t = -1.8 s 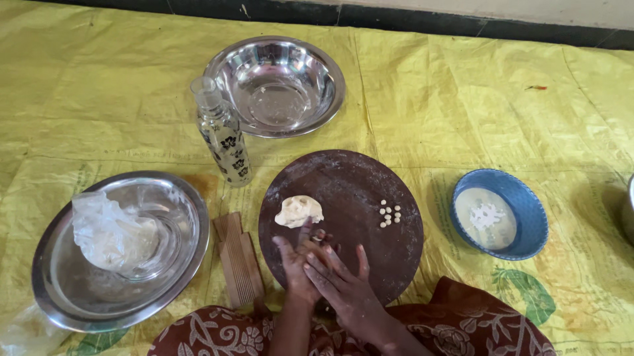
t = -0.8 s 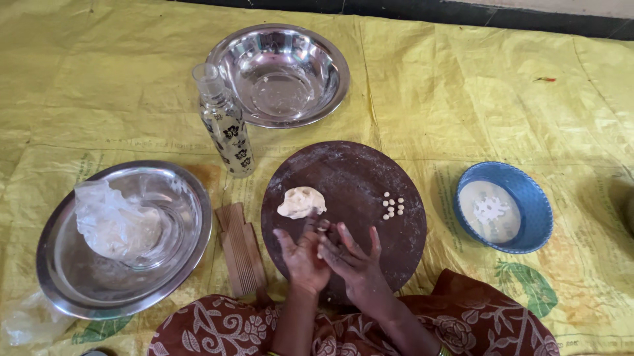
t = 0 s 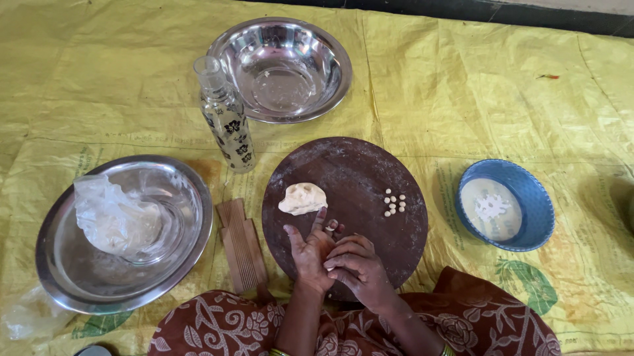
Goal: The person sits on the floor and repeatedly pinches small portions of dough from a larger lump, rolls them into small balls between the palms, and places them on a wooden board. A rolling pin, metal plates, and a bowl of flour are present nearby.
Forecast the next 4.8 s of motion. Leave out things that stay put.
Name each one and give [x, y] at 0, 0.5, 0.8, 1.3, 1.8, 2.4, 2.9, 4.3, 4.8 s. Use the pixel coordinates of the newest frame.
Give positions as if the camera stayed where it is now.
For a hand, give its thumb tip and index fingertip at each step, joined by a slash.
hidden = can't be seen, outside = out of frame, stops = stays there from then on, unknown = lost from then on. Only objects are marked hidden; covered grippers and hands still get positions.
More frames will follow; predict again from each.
small dough ball: [330, 268] [423, 192] [397, 192] stops
left hand: [282, 226]/[328, 210] [346, 237]/[354, 229] [353, 234]/[356, 229] [328, 228]/[333, 235] [323, 232]/[323, 226] [301, 220]/[308, 210] [293, 222]/[310, 209] [307, 239]/[345, 223] [297, 235]/[340, 215]
right hand: [326, 275]/[325, 264] [406, 186]/[409, 180] [401, 191]/[405, 185] [341, 240]/[341, 230] [338, 222]/[337, 214] [328, 214]/[330, 209] [334, 243]/[331, 238] [353, 279]/[339, 247] [353, 274]/[333, 248]

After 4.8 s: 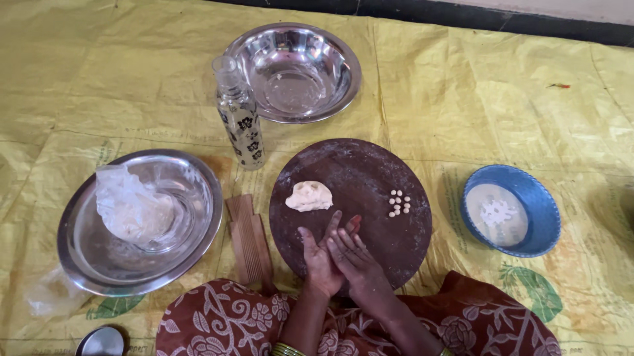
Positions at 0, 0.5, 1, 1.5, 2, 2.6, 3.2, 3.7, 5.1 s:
small dough ball: hidden [333, 253] [346, 248] [361, 244] [371, 240] [367, 242] [366, 246] [346, 252] [362, 249]
left hand: [296, 228]/[339, 211] [292, 227]/[335, 210] [288, 227]/[329, 210] [330, 220]/[349, 209] [371, 249]/[373, 236] [368, 244]/[371, 237] [351, 226]/[350, 228] [315, 222]/[343, 225] [323, 231]/[328, 235]
right hand: [349, 268]/[329, 241] [349, 262]/[331, 237] [340, 269]/[329, 259] [366, 248]/[359, 237] [381, 245]/[371, 242] [378, 246]/[370, 244] [369, 246]/[367, 243] [347, 254]/[347, 246] [368, 253]/[360, 250]

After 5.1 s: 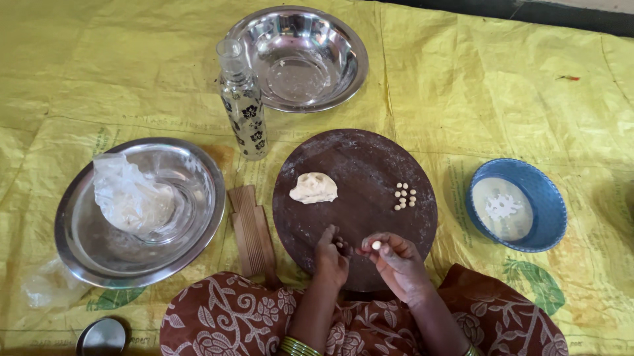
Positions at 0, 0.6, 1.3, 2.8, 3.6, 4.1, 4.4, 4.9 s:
small dough ball: [376, 244] [385, 233] [378, 236] hidden hidden hidden [399, 206] [399, 206]
left hand: [331, 223]/[336, 228] [380, 240]/[379, 229] [375, 239]/[378, 229] [298, 217]/[342, 205] [324, 224]/[345, 225] [341, 231]/[344, 224] [347, 240]/[353, 231] [340, 243]/[330, 222]
right hand: [383, 249]/[374, 246] [391, 236]/[385, 228] [388, 235]/[385, 231] [349, 270]/[333, 249] [352, 256]/[349, 245] [394, 203]/[393, 193] [354, 240]/[341, 228] [354, 218]/[349, 213]

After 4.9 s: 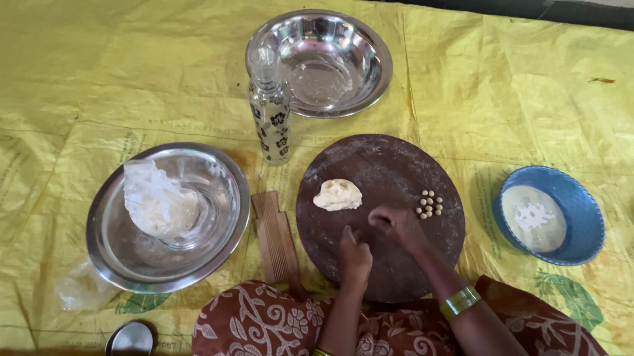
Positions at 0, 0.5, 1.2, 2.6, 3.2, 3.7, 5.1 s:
small dough ball: hidden hidden [367, 213] [405, 239] [402, 243] [397, 255] hidden
left hand: [361, 247]/[350, 225] [358, 237]/[351, 207] [361, 244]/[350, 205] [399, 235]/[406, 235] [401, 238]/[402, 238] [362, 220]/[373, 218] [314, 233]/[350, 209]
right hand: [376, 222]/[371, 217] [360, 203]/[360, 190] [368, 217]/[371, 212] [410, 240]/[402, 241] [406, 240]/[400, 244] [396, 255]/[393, 247] [389, 282]/[374, 270]

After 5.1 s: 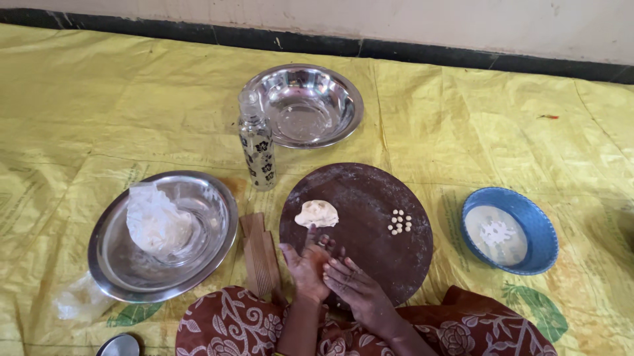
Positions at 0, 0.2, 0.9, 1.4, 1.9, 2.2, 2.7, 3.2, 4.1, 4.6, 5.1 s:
small dough piece: hidden hidden hidden hidden hidden hidden hidden [355, 261] [376, 269] stops
left hand: [279, 247]/[316, 228] [290, 247]/[329, 232] [321, 256]/[315, 251] [329, 251]/[335, 247] [325, 254]/[329, 253] [322, 257]/[325, 256] [309, 230]/[315, 222] [322, 238]/[332, 231] [194, 308]/[189, 294] outside outside
right hand: [344, 288]/[328, 276] [341, 286]/[332, 278] [402, 241]/[408, 235] [352, 262]/[345, 251] [340, 244]/[341, 236] [323, 221]/[326, 213] [331, 232]/[326, 228] [365, 262]/[359, 260] [375, 268]/[371, 264] [378, 261]/[372, 269] [376, 267]/[372, 267]

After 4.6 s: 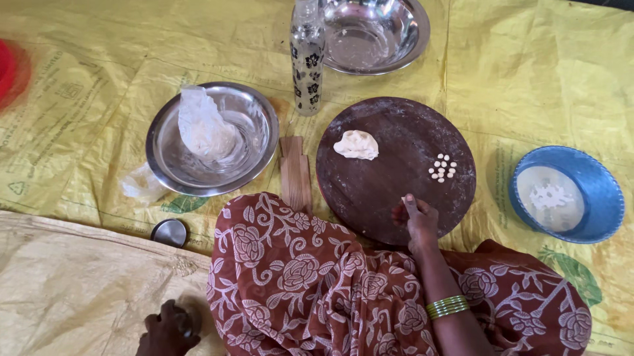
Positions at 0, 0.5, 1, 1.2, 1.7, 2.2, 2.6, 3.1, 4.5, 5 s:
small steel cup: [182, 321] [145, 289] [157, 244] [148, 272] [156, 278] hidden hidden hidden hidden hidden
left hand: [201, 339]/[172, 298] [166, 304]/[135, 271] [172, 260]/[141, 233] [163, 276]/[135, 264] [172, 280]/[141, 272] unknown
right hand: [408, 194]/[401, 202] [405, 201]/[401, 200] [410, 198]/[403, 197] [406, 199]/[403, 195] [406, 203]/[400, 201] [407, 202]/[400, 202] [398, 195]/[397, 189] [405, 176]/[404, 174] [360, 207]/[353, 190] [356, 207]/[357, 185]

